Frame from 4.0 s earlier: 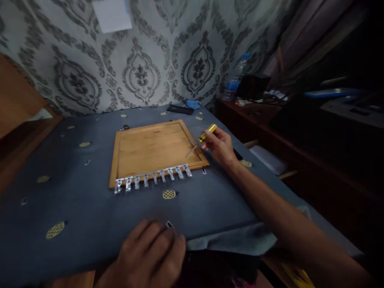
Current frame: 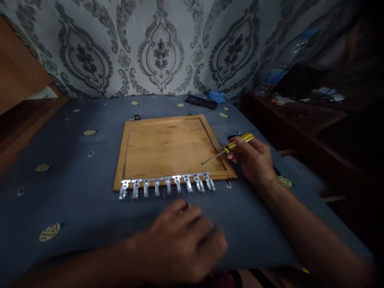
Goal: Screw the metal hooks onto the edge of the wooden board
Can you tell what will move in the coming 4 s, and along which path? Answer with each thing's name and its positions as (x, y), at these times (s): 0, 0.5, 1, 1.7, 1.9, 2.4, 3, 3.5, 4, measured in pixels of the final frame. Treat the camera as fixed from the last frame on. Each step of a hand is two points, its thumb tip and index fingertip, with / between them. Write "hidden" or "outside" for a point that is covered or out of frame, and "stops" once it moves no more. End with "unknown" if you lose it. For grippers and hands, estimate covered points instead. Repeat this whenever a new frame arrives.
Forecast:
left hand: (218, 236)/(216, 233) (183, 195)/(184, 170) (189, 196)/(190, 172) (190, 191)/(192, 170) (191, 191)/(193, 170) (176, 175)/(167, 159) (132, 202)/(132, 170) (127, 201)/(127, 174) (127, 197)/(128, 172)

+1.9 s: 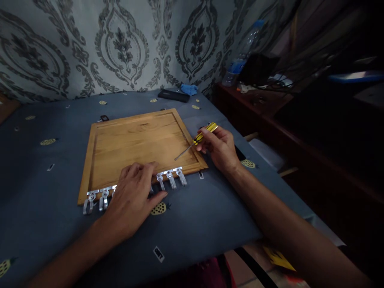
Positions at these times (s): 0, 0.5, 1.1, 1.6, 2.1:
left hand: (162, 189)/(160, 168) (137, 177)/(130, 161) (100, 214)/(94, 179) (92, 214)/(89, 184) (92, 210)/(90, 182)

